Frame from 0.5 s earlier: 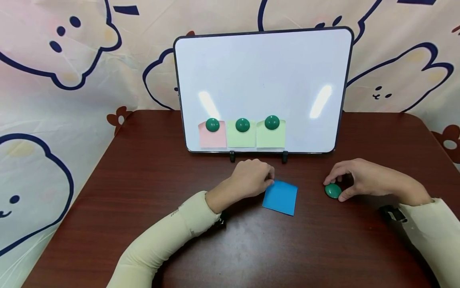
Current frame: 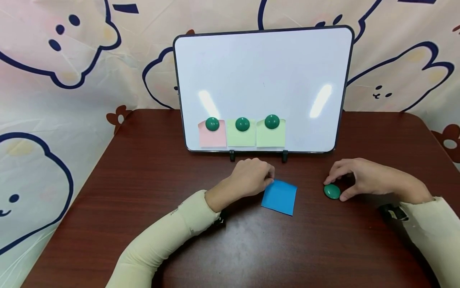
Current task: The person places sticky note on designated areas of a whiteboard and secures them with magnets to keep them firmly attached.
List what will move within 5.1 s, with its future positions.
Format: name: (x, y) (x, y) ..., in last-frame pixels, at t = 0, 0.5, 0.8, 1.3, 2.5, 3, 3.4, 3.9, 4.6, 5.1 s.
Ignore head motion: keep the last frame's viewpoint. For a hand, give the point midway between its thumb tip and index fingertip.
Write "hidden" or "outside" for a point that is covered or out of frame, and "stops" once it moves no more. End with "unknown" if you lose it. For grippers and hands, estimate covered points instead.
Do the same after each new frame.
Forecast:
blue sticky note: (280, 197) (280, 197) (282, 196) (282, 193) (288, 167) (291, 155) (295, 150) (297, 147) (303, 140) (301, 133)
round green magnet: (332, 191) (329, 192) (328, 186) (329, 180) (330, 169) (331, 166) stops
left hand: (269, 181) (269, 181) (269, 181) (271, 176) (275, 149) (277, 141) (279, 137) (284, 134) (288, 129) (287, 124)
right hand: (326, 193) (323, 195) (321, 189) (324, 181) (326, 171) stops

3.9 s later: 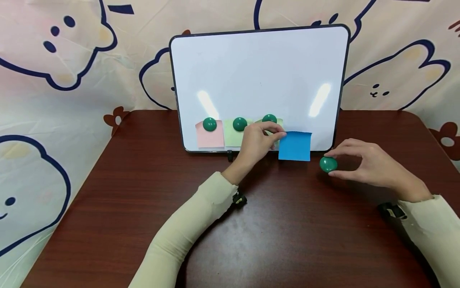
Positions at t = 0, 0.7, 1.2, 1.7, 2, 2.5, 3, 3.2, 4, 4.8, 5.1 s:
blue sticky note: (295, 146) (300, 139) (298, 133) stops
round green magnet: (328, 164) (328, 164) (328, 164) (327, 164) (327, 164) (327, 164) (326, 163) (326, 159) (322, 151) (314, 145) (314, 145)
left hand: (281, 133) (285, 128) (284, 123) stops
right hand: (325, 167) (326, 167) (325, 168) (324, 168) (324, 167) (324, 168) (323, 166) (324, 162) (322, 156) (313, 150) (313, 149)

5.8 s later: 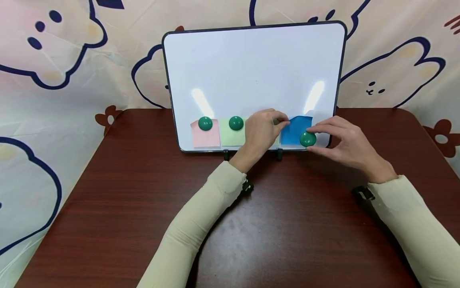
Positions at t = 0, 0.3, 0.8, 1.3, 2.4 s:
round green magnet: (308, 139) (305, 133) (303, 125) (298, 122) (296, 120)
right hand: (307, 142) (303, 137) (300, 127) (296, 124) (294, 122)

